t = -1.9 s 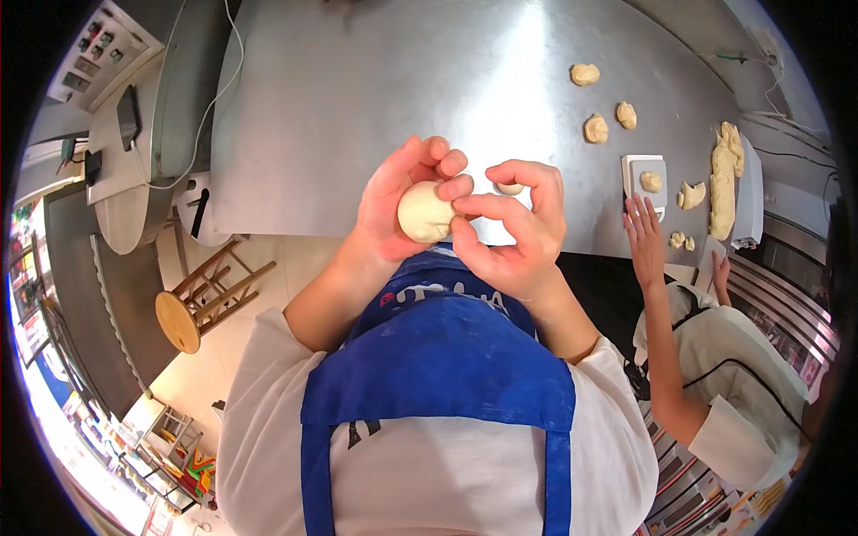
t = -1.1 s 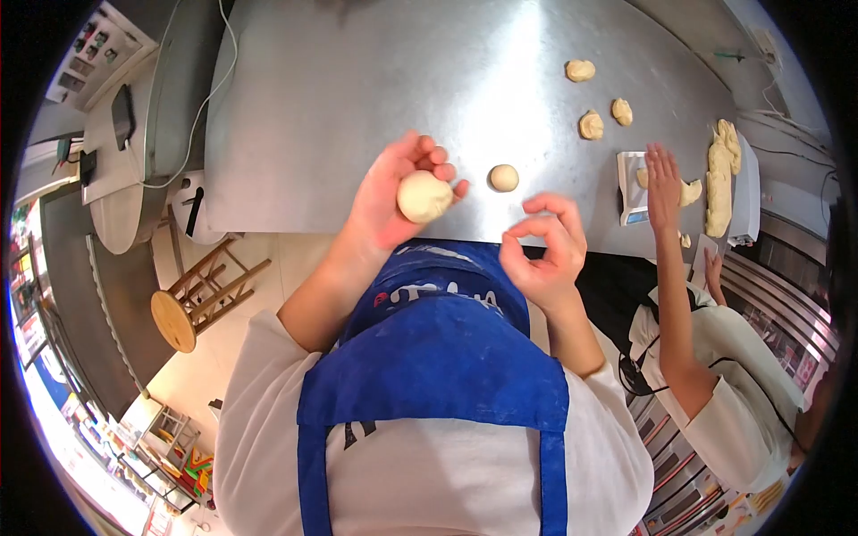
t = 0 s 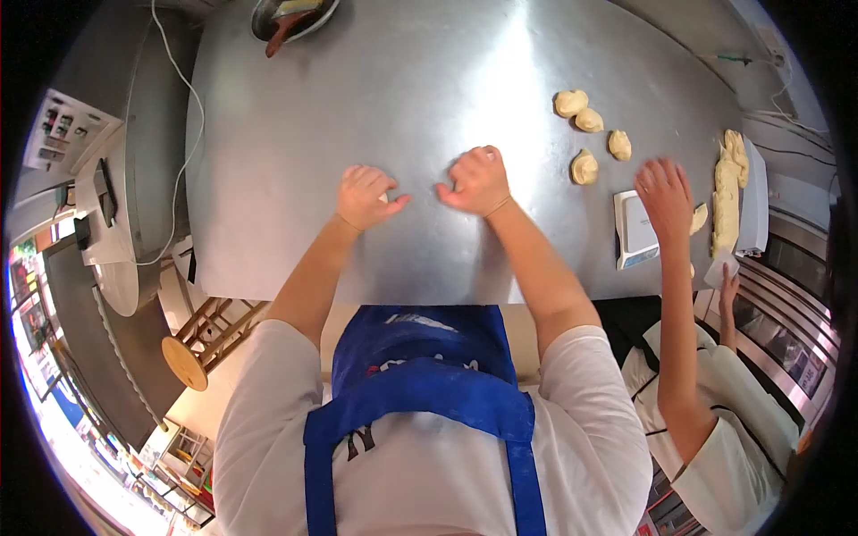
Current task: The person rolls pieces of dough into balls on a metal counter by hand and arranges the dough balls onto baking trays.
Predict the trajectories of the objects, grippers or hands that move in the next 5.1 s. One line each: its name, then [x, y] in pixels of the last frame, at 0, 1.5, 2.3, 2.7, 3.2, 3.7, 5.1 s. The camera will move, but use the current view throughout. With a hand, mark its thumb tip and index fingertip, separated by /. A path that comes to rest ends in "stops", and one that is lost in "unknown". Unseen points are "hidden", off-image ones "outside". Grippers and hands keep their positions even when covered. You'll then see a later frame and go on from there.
dough ball: [381, 197] [341, 153] [411, 346] [484, 482] [434, 530] [425, 527] hidden
dough ball: [463, 184] [474, 133] [471, 456] [422, 530] [429, 532] [429, 532] hidden
left hand: [402, 191]/[391, 184] [362, 148]/[351, 147] [433, 345]/[432, 340] [489, 486]/[493, 481] [430, 533]/[437, 530] [422, 524]/[428, 531] [385, 297]/[387, 273]
right hand: [445, 179]/[460, 175] [460, 141]/[467, 125] [468, 455]/[483, 449] [422, 529]/[427, 533] [423, 530]/outside [372, 528]/[374, 535] [536, 206]/[558, 180]

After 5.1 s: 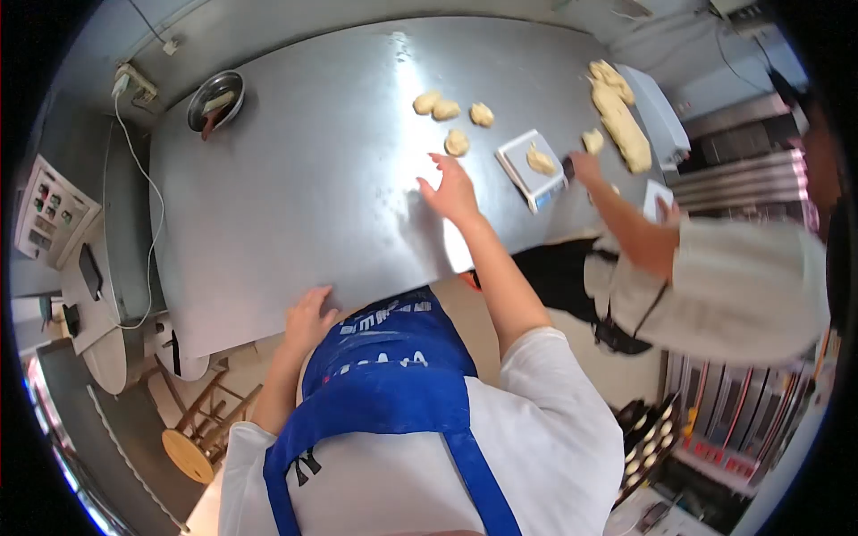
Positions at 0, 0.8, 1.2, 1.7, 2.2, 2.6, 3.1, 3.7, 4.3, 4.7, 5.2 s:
dough ball: [445, 110] [381, 203] [298, 234] [278, 267] [278, 256] [275, 254] [282, 248] [281, 213] [258, 206] [262, 195] [263, 231]
dough ball: [426, 102] [426, 102] [418, 102] [405, 233] [380, 220] [397, 200] [376, 204] [335, 164] [345, 140] [327, 139] [344, 137]
left hand: [333, 308]/[328, 285] [365, 196]/[377, 196] [294, 236]/[292, 228] [285, 262]/[282, 250] [295, 241]/[288, 243] [286, 251]/[279, 253] [297, 236]/[295, 237] [295, 205]/[285, 209] [270, 196]/[263, 200] [276, 188]/[265, 187] [271, 239]/[262, 221]
right hand: [418, 178]/[428, 152] [385, 188]/[385, 166] [410, 103]/[419, 96] [394, 232]/[394, 220] [358, 222]/[368, 216] [382, 205]/[388, 197] [359, 206]/[365, 200] [321, 169]/[327, 162] [336, 141]/[343, 134] [315, 147]/[322, 136] [341, 140]/[340, 128]

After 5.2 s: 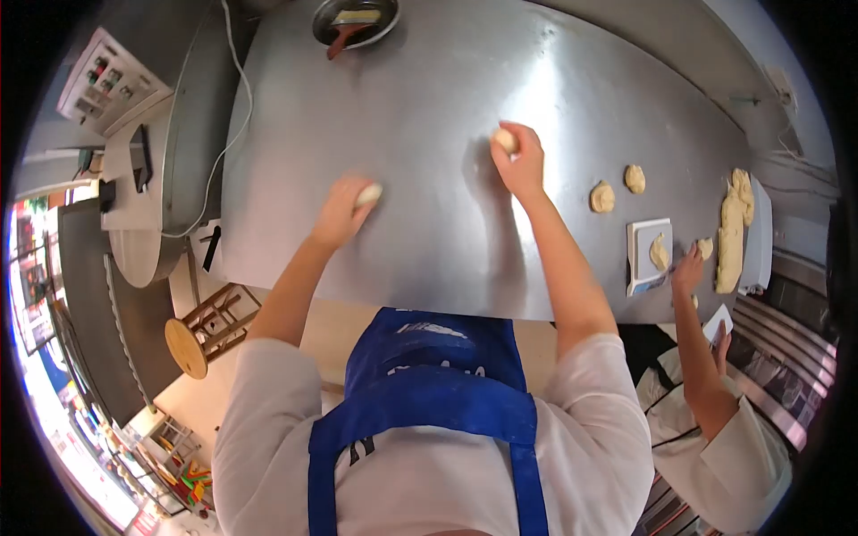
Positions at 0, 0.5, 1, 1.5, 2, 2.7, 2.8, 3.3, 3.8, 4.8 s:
dough ball: [367, 194] [388, 191] [389, 175] [383, 155] [377, 149] [395, 246] [397, 215] [395, 196] [393, 176] [394, 198]
dough ball: [504, 139] [511, 193] [502, 166] [503, 156] [507, 144] [479, 242] [481, 211] [475, 186] [480, 171] [506, 193]
left hand: [371, 204]/[369, 180] [405, 194]/[397, 179] [410, 169]/[399, 172] [402, 148]/[390, 149] [397, 147]/[384, 138] [424, 250]/[408, 240] [423, 217]/[408, 210] [421, 196]/[407, 188] [414, 177]/[398, 170] [416, 201]/[400, 193]
right hand: [497, 139]/[502, 126] [490, 185]/[497, 185] [489, 160]/[499, 155] [490, 151]/[499, 143] [495, 148]/[503, 131] [456, 239]/[468, 241] [457, 215]/[471, 210] [453, 189]/[467, 185] [464, 174]/[474, 165] [492, 191]/[506, 182]

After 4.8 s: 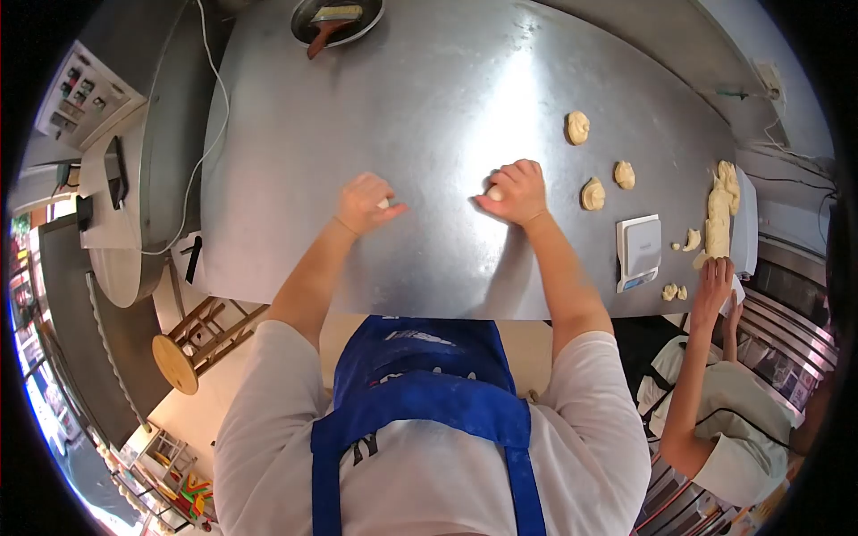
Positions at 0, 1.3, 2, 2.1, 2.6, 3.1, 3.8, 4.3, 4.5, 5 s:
dough ball: [381, 202] [390, 180] [364, 158] [365, 160] [362, 136] [474, 441] outside outside outside outside
dough ball: [496, 193] [467, 155] [496, 126] [494, 127] [472, 392] [418, 535] outside stops
left hand: [404, 204]/[386, 196] [404, 176]/[396, 173] [382, 164]/[368, 136] [378, 167]/[363, 137] [382, 141]/[375, 121] [473, 442]/[484, 434] outside outside outside [489, 514]/[495, 517]
right hand: [481, 191]/[495, 182] [448, 158]/[466, 153] [488, 142]/[490, 94] [488, 136]/[487, 108] [462, 390]/[480, 379] [418, 531]/outside outside [327, 496]/[322, 498] [343, 527]/[342, 531] outside

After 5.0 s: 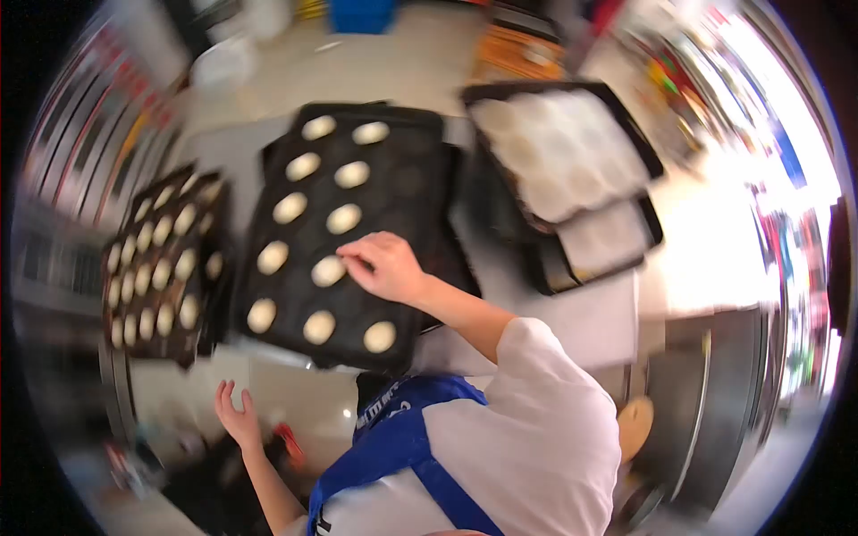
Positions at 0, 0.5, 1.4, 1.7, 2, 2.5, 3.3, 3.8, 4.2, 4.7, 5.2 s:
left hand: [242, 389]/[229, 379] outside outside outside outside outside outside outside outside outside outside
right hand: [348, 256]/[344, 251] [313, 533]/[306, 532] outside outside outside outside outside outside outside outside outside

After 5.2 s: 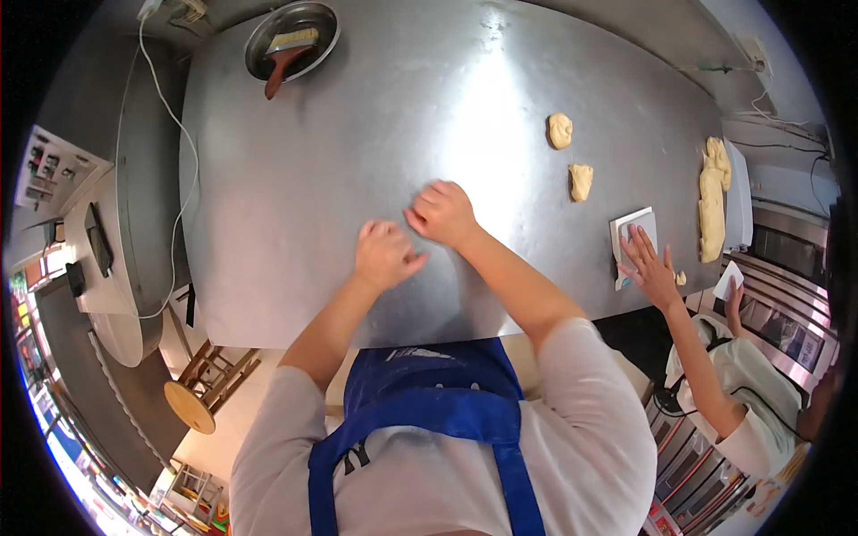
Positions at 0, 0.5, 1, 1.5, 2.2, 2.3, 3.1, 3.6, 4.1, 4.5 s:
dough ball: [391, 251] [388, 226] [383, 218] [381, 227] [328, 232] [321, 249] [308, 199] [306, 182] [314, 283] [338, 222]
dough ball: [433, 210] [423, 183] [412, 168] [441, 159] [473, 211] [477, 226] [438, 157] [440, 142] [490, 227] [454, 188]
left hand: [415, 259]/[405, 257] [408, 227]/[399, 224] [409, 222]/[401, 213] [389, 233]/[379, 215] [345, 227]/[331, 224] [345, 251]/[331, 250] [326, 188]/[315, 195] [322, 172]/[309, 165] [328, 285]/[312, 268] [361, 223]/[348, 207]
right hand: [410, 210]/[423, 209] [404, 182]/[418, 184] [393, 174]/[407, 167] [435, 157]/[436, 134] [458, 208]/[468, 197] [458, 227]/[472, 225] [427, 157]/[438, 149] [430, 154]/[432, 130] [474, 226]/[486, 216] [434, 186]/[451, 175]

